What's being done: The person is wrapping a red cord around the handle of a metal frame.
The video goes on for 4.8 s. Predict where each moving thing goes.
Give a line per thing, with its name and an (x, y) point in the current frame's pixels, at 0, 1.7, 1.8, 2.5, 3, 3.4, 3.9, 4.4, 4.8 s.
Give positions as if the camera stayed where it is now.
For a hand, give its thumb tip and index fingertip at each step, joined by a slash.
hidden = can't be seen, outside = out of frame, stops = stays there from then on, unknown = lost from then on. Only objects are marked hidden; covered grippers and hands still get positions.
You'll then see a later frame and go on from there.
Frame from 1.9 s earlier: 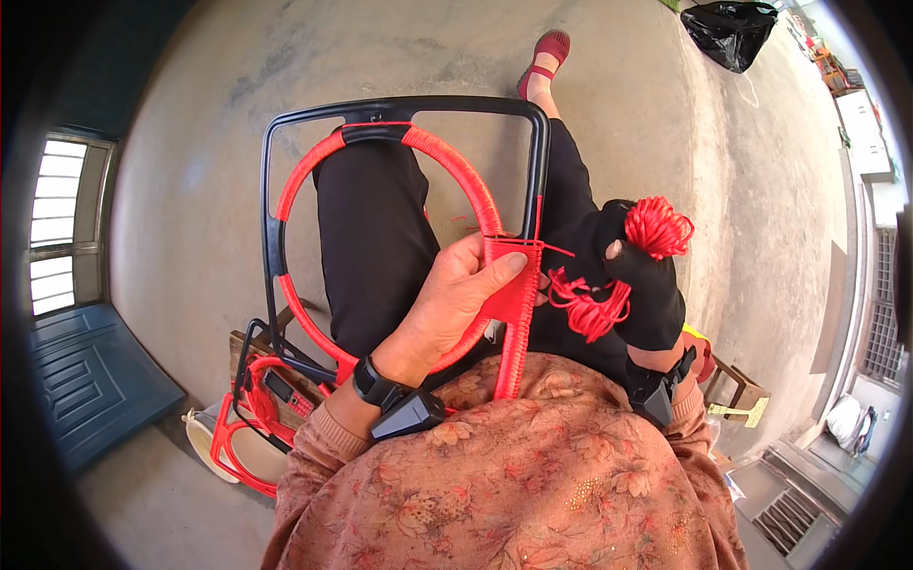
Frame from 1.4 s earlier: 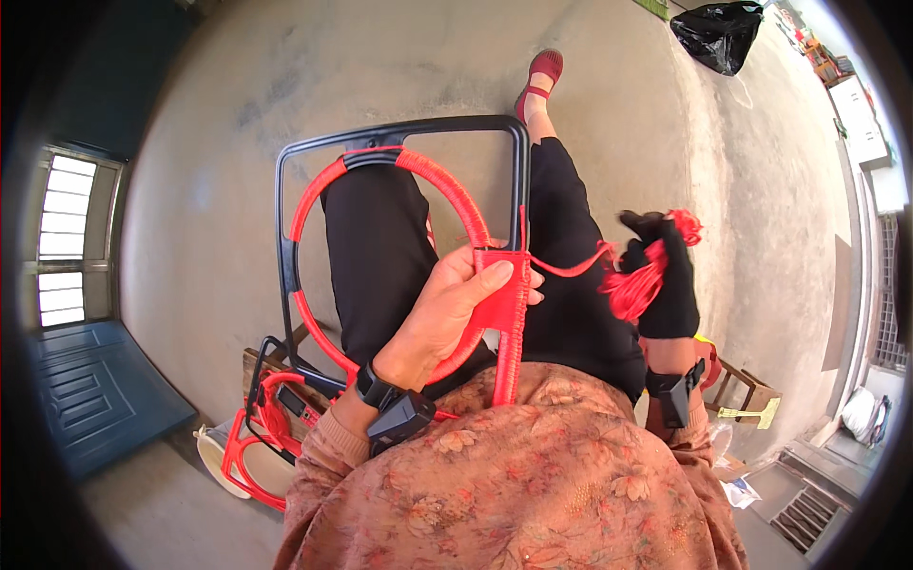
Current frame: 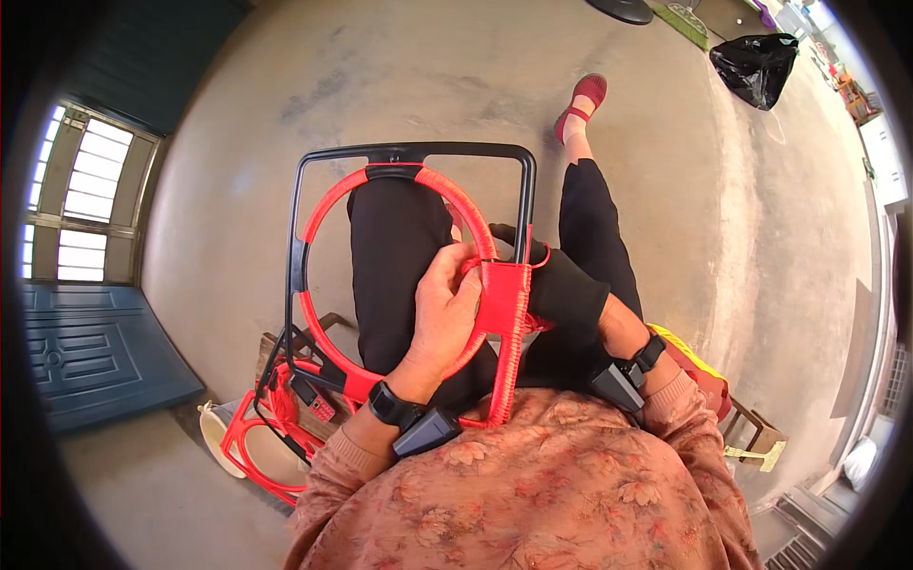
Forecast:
bundle of red cord: (532, 321) (576, 296) (583, 293) (649, 283) (652, 263) (472, 218) (455, 239) (507, 246) (723, 285)
left hand: (477, 265)/(483, 253) (483, 255)/(507, 257) (482, 255)/(507, 257) (483, 248)/(520, 259) (475, 250)/(497, 239) (471, 258)/(450, 220) (487, 270)/(492, 237) (480, 259)/(496, 246) (487, 259)/(498, 240)
right hand: (500, 288)/(495, 243) (560, 281)/(553, 277) (565, 281)/(561, 277) (674, 244)/(668, 257) (657, 233)/(652, 229) (532, 242)/(523, 228) (533, 254)/(529, 246) (544, 270)/(548, 240) (754, 268)/(731, 245)

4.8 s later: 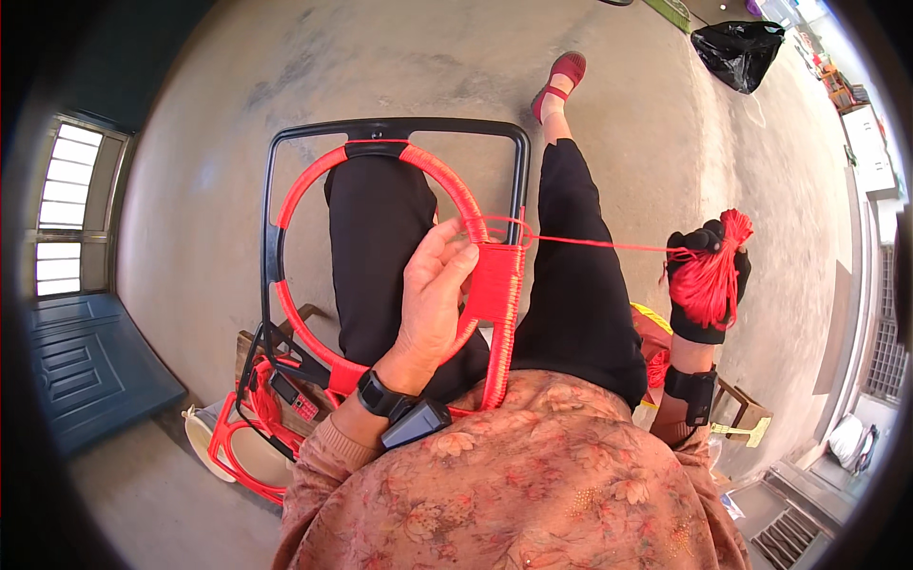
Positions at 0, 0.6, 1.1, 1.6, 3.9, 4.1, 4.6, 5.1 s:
bundle of red cord: (713, 268) (551, 272) (565, 263) (544, 276) (544, 280) (542, 277) (569, 267) (562, 258)
left hand: (471, 244)/(482, 224) (468, 248)/(475, 241) (477, 246)/(495, 227) (476, 253)/(471, 246) (483, 251)/(476, 247) stops
right hand: (745, 252)/(721, 229) (521, 267)/(518, 258) (544, 266)/(545, 247) (514, 263)/(513, 253) (515, 267)/(512, 253) (514, 263)/(511, 253) (541, 251)/(539, 247) (538, 252)/(541, 238)

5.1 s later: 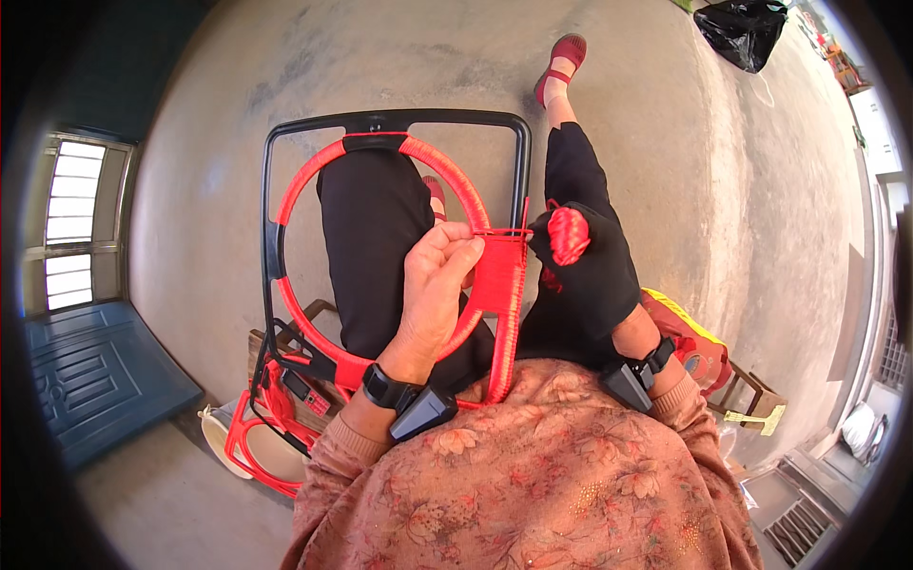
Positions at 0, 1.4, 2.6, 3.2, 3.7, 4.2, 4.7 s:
black metal frame with red-wrapped ring: (394, 251) (317, 289) (321, 276) (375, 267) (377, 264) (377, 262) (386, 262)
bundle of red cord: (564, 247) (492, 247) (388, 219) (558, 193) (541, 227) (544, 227) (564, 252)
left hand: (476, 240)/(479, 236) (283, 266)/(353, 223) (273, 276)/(339, 246) (453, 241)/(472, 230) (460, 237)/(480, 229) (466, 238)/(483, 227) (475, 244)/(491, 236)
right hand: (539, 240)/(541, 226) (443, 268)/(437, 246) (336, 238)/(344, 210) (527, 192)/(532, 184) (506, 225)/(511, 215) (508, 224)/(515, 212) (518, 243)/(529, 229)

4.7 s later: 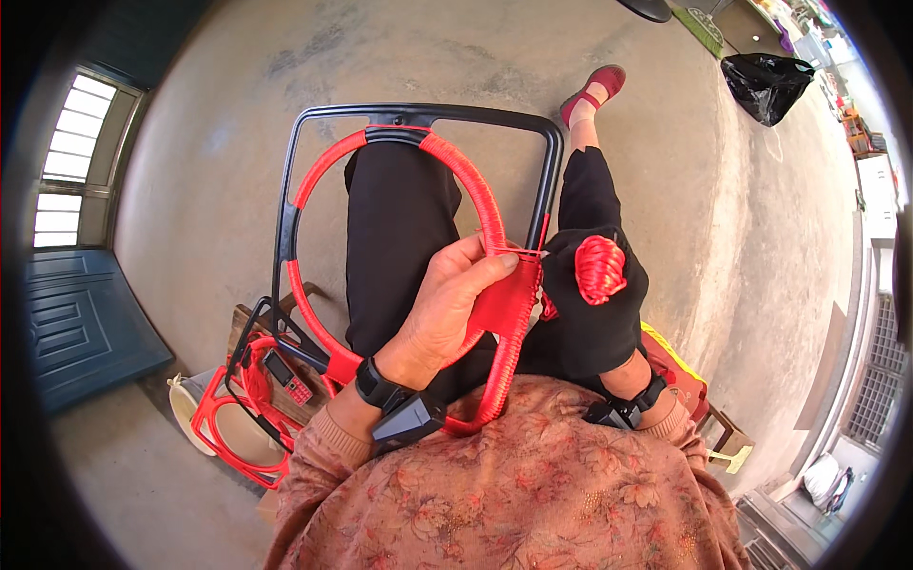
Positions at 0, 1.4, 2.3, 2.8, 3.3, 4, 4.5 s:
black metal frame with red-wrapped ring: (411, 256) (412, 255) (400, 259) (403, 254) (404, 251) (388, 264) (395, 265)
bundle of red cord: (592, 275) (569, 230) (518, 229) (607, 267) (549, 240) (472, 219) (493, 258)
left hand: (507, 254)/(523, 249) (489, 238)/(509, 231) (520, 254)/(531, 248) (508, 237)/(521, 231) (458, 223)/(479, 213) (359, 223)/(390, 246) (364, 233)/(397, 242)
right hand: (548, 259)/(562, 247) (538, 214)/(538, 202) (540, 236)/(538, 219) (564, 269)/(573, 246) (506, 243)/(513, 214) (424, 235)/(447, 185) (446, 280)/(464, 212)

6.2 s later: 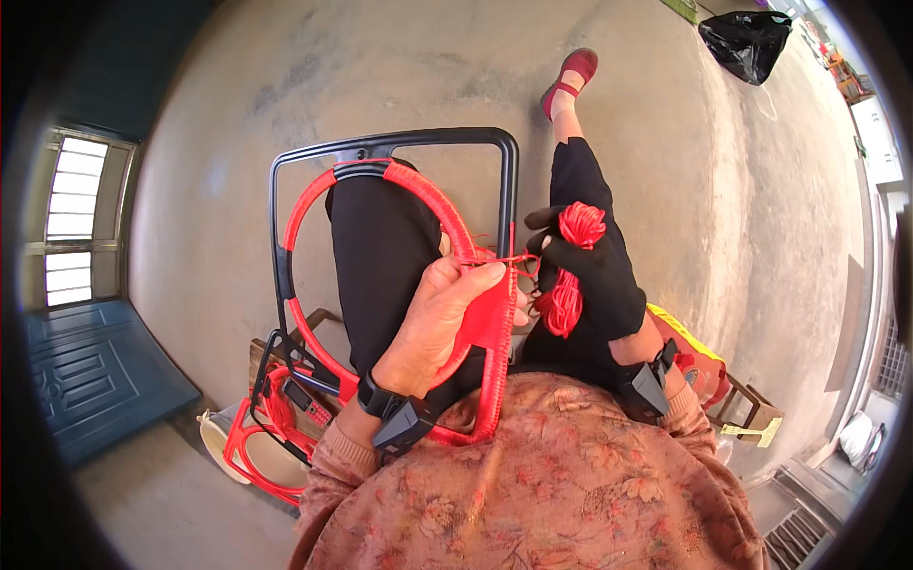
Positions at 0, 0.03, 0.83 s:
bundle of red cord: (572, 265) (573, 266) (614, 284)
left hand: (497, 262)/(509, 265) (498, 264)/(510, 266) (453, 254)/(478, 247)
right hand: (547, 241)/(537, 229) (547, 245)/(537, 231) (604, 267)/(593, 265)

